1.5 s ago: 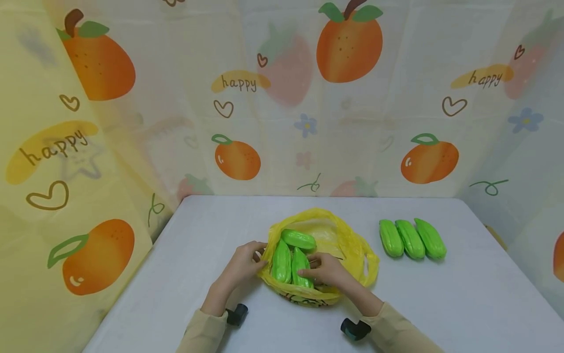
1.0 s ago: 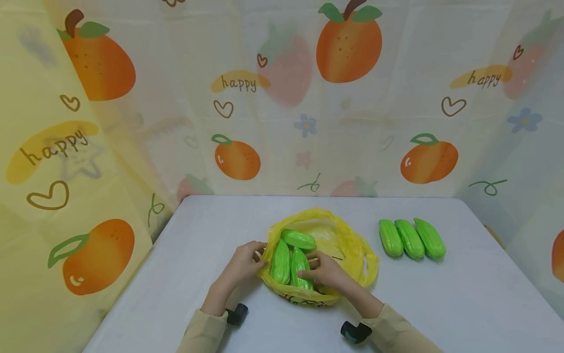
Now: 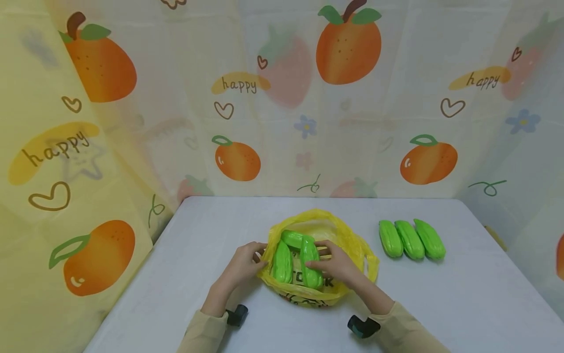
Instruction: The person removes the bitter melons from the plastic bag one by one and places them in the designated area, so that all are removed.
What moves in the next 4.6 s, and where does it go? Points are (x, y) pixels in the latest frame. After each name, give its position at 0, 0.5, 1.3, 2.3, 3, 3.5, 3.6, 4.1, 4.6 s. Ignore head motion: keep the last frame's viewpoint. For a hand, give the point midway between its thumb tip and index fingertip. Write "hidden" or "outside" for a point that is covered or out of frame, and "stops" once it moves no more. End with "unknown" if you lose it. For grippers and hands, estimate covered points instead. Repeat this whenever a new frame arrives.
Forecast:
green bitter melon: (310, 262) (322, 256) (349, 250) (379, 258) (397, 277) (402, 282) stops
right hand: (304, 253) (316, 243) (342, 239) (372, 247) (389, 262) (394, 266) stops

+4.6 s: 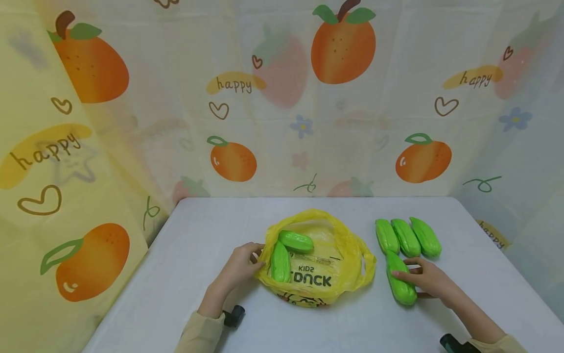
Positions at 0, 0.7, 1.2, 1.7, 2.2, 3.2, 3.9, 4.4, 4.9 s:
right hand: (393, 265) (397, 264) (402, 253) (397, 254) (394, 265) (396, 248) (353, 230) (319, 229) (295, 235)

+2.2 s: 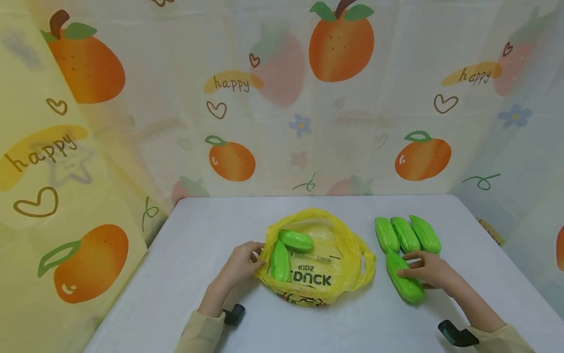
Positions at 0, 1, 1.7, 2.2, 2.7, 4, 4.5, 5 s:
right hand: (394, 264) (396, 247) (352, 228) (319, 228) (294, 234) (292, 241) (293, 241) (301, 241)

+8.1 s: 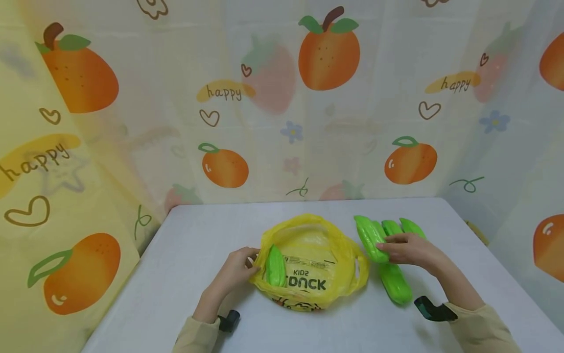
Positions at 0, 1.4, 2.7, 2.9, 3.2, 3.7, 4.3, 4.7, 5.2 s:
green bitter melon: (372, 239) (410, 261) (416, 277) stops
right hand: (375, 244) (418, 266) (422, 283) (422, 283) (421, 283) (421, 283) (421, 283) (425, 277) (425, 248)

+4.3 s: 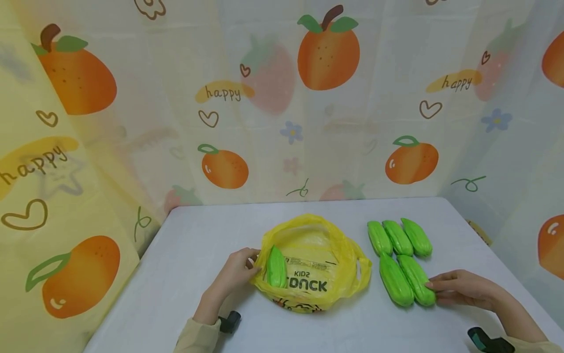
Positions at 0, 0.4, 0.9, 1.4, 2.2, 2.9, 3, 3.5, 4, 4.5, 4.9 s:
right hand: (423, 284) (427, 278) (427, 249) (406, 233) (360, 220) (323, 221) (319, 221) (297, 231) (281, 245) (276, 256) (275, 262)

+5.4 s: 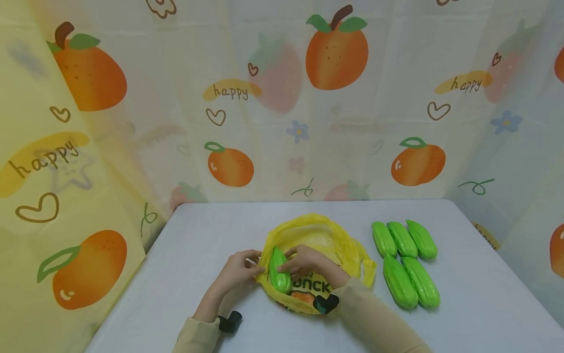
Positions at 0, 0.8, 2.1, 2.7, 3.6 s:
green bitter melon: (280, 271) (279, 271) (294, 256) (313, 248) (353, 244)
right hand: (277, 263) (274, 263) (288, 248) (308, 238) (348, 235)

